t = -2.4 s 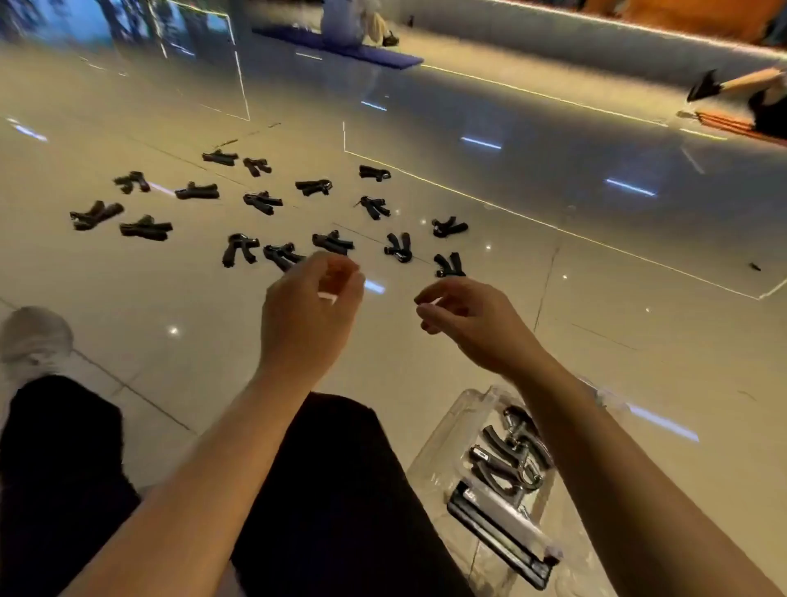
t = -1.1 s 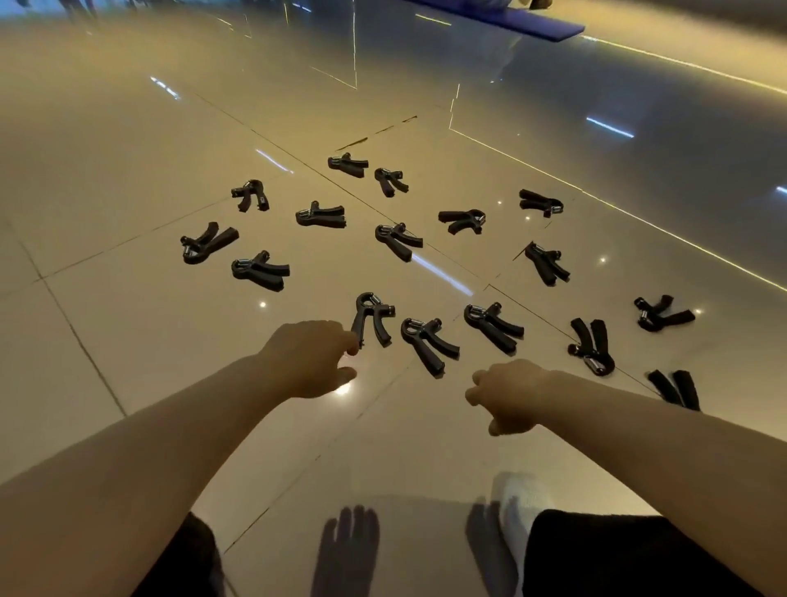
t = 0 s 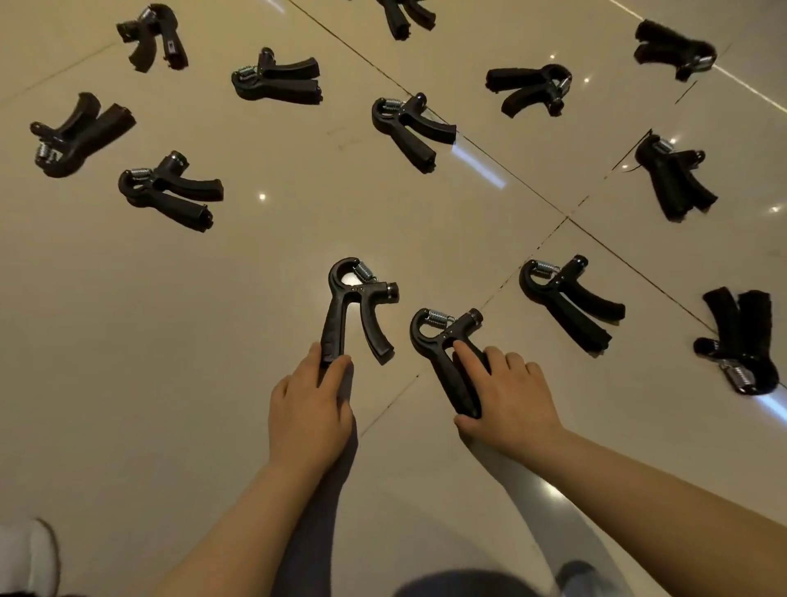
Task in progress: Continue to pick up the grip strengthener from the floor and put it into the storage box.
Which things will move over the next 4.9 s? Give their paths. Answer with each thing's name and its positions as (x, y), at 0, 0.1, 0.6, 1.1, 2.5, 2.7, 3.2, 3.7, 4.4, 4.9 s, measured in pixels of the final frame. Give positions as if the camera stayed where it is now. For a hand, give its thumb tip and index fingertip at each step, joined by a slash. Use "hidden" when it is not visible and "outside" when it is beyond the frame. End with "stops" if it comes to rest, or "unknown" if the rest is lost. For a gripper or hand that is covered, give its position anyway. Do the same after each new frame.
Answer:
black grip strengthener: (355, 302) (355, 327) (357, 510) outside hidden hidden hidden hidden hidden hidden
black grip strengthener: (450, 351) (451, 376) (487, 464) (492, 541) hidden hidden outside outside outside outside
left hand: (340, 404)/(343, 363) (338, 437)/(340, 392) outside outside unknown
right hand: (448, 408)/(458, 331) (462, 439)/(462, 359) (507, 533)/(499, 440) outside/(498, 507) unknown

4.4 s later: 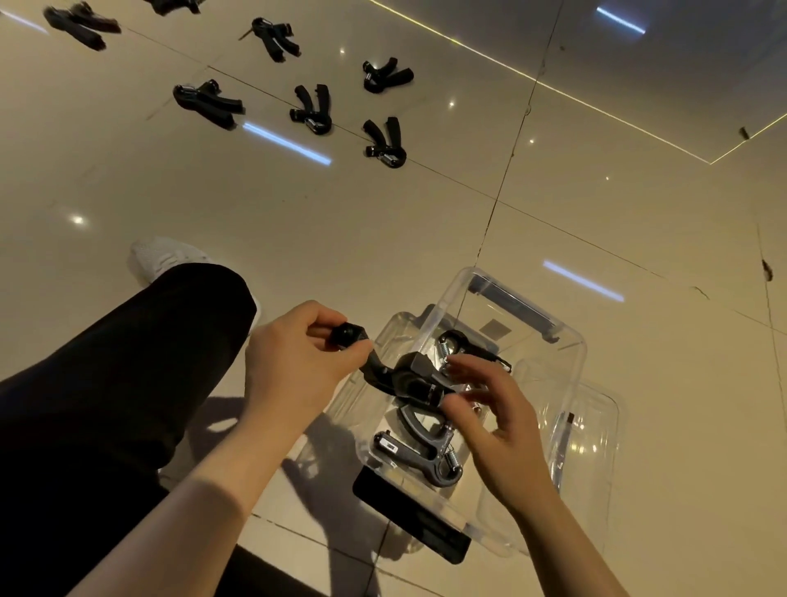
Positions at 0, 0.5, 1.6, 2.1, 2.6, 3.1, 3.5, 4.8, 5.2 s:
black grip strengthener: (393, 369) (422, 344) (425, 439) (473, 360) (468, 356) (459, 347) hidden hidden hidden
left hand: (371, 341)/(350, 319) (420, 383)/(377, 285) (418, 484)/(426, 384) (407, 463)/(402, 370) (407, 463)/(407, 366) (381, 368)/(393, 327) (320, 229)/(330, 204) outside outside
right hand: (447, 396)/(443, 361) (453, 357)/(459, 332) (425, 460)/(429, 385) (479, 373)/(504, 347) (476, 390)/(487, 352) (462, 362)/(474, 341) (373, 229)/(387, 208) outside outside

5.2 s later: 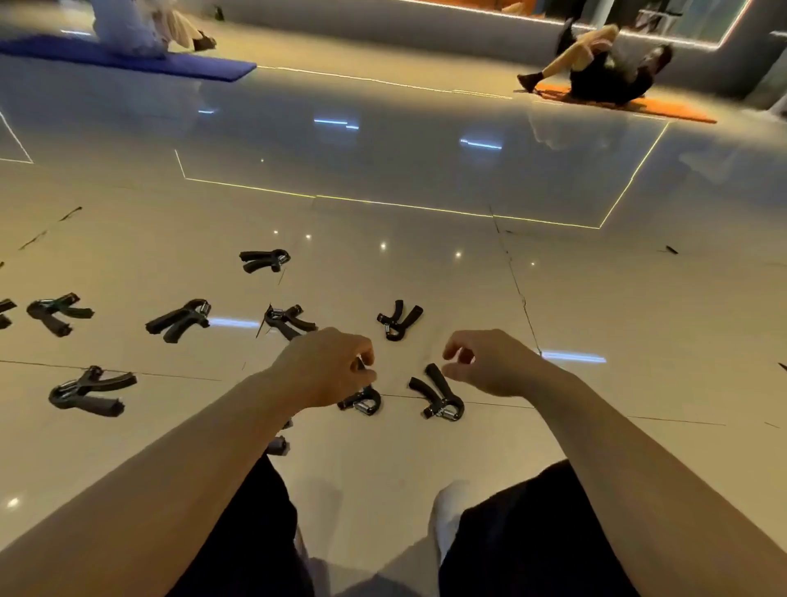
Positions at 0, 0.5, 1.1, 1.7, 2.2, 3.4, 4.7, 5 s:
black grip strengthener: (362, 396) (362, 396) (361, 385) (361, 391) (377, 437) (371, 462) (377, 445) (424, 464)
black grip strengthener: (438, 394) (438, 394) (433, 391) (430, 391) (431, 397) (431, 425) (466, 438) (509, 456)
left hand: (375, 372)/(370, 362) (394, 366)/(391, 357) (365, 403)/(363, 378) (366, 416)/(372, 391) (391, 462)/(389, 437) (356, 477)/(357, 437) (374, 456)/(355, 450) (423, 489)/(399, 445)
right hand: (438, 369)/(440, 359) (415, 346)/(413, 345) (436, 398)/(441, 386) (432, 404)/(441, 383) (430, 407)/(440, 388) (443, 448)/(445, 421) (475, 462)/(487, 441) (511, 493)/(530, 455)

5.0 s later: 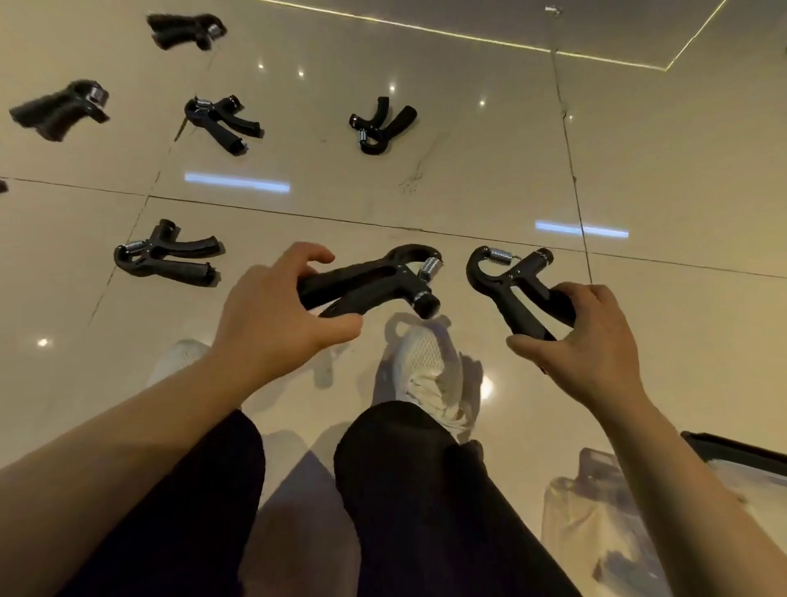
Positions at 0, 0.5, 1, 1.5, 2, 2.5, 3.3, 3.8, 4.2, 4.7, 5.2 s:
black grip strengthener: (375, 286) hidden hidden outside outside outside outside outside outside outside outside
black grip strengthener: (516, 287) outside outside outside outside outside outside outside outside outside outside
right hand: (510, 336)/(549, 287) outside outside outside outside outside outside outside outside outside outside

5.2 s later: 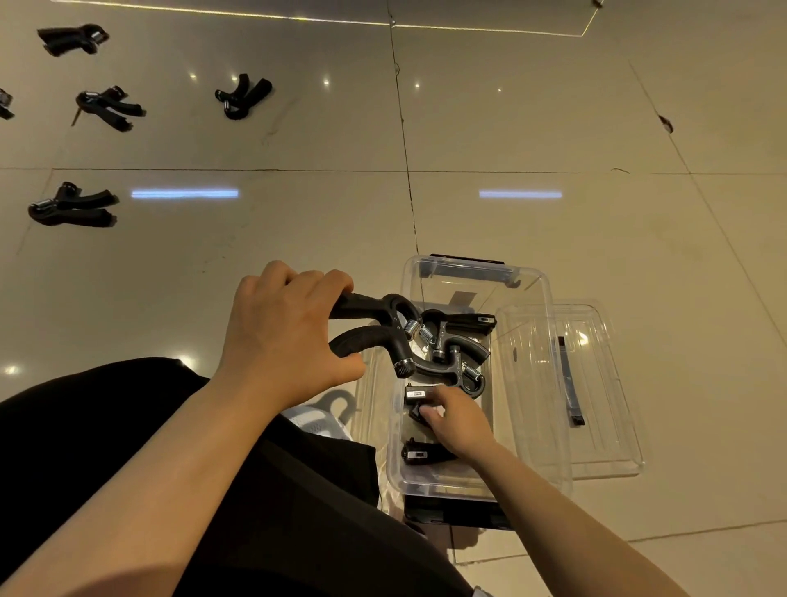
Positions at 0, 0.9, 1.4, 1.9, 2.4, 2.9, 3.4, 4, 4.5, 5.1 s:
black grip strengthener: (379, 329) (460, 325) (460, 351) (500, 377) (497, 417) (456, 396) (437, 381) stops
black grip strengthener: (430, 439) (449, 442) stops
left hand: (364, 348)/(345, 298) (455, 359)/(409, 288) (439, 332)/(404, 309) (415, 400)/(471, 317) (459, 463)/(468, 366) (443, 436)/(439, 335) (418, 419)/(418, 342) (413, 421)/(414, 341) (407, 410)/(413, 341) (399, 400)/(411, 338)
right hand: (421, 402)/(423, 392) (499, 338)/(509, 318) (495, 341)/(502, 313) (535, 326)/(534, 317) (492, 371)/(496, 328) (460, 427)/(453, 363) (451, 397)/(438, 358) (457, 395)/(452, 358) (444, 398)/(448, 364) (452, 391)/(444, 358)

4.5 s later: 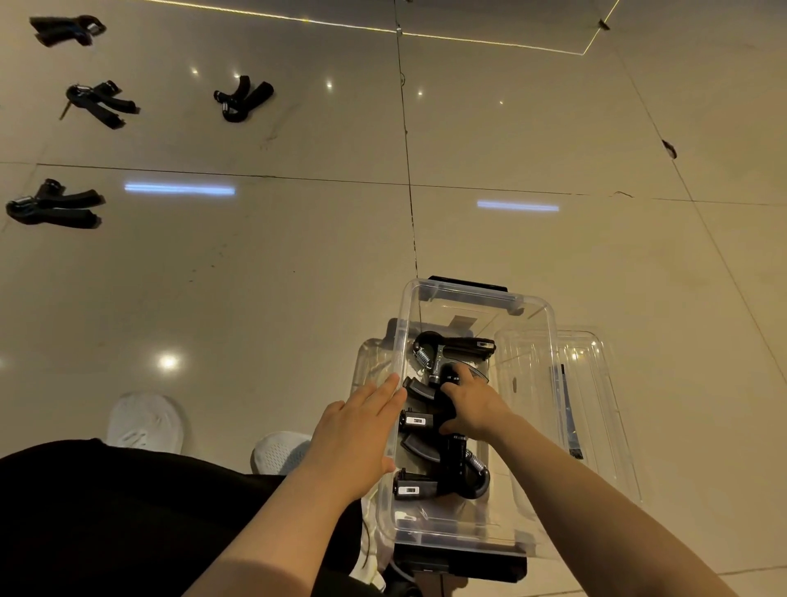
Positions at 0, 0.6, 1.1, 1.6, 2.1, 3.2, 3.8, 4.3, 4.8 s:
black grip strengthener: (433, 407) (431, 410) (433, 407) (440, 479) hidden hidden hidden hidden hidden
black grip strengthener: (54, 206) (54, 206) (54, 206) (54, 206) (54, 206) (54, 206) (54, 206) (54, 206) (44, 190)
left hand: (401, 449)/(410, 373) (393, 438)/(408, 370) (401, 416)/(413, 367) (303, 402)/(309, 368) outside outside outside (53, 121)/(58, 86) (87, 228)/(92, 190)
right hand: (439, 429)/(444, 391) (447, 421)/(440, 385) (445, 417)/(452, 367) (388, 393)/(375, 394) outside outside (112, 98)/(135, 77) (174, 101)/(197, 88) (227, 130)/(230, 106)

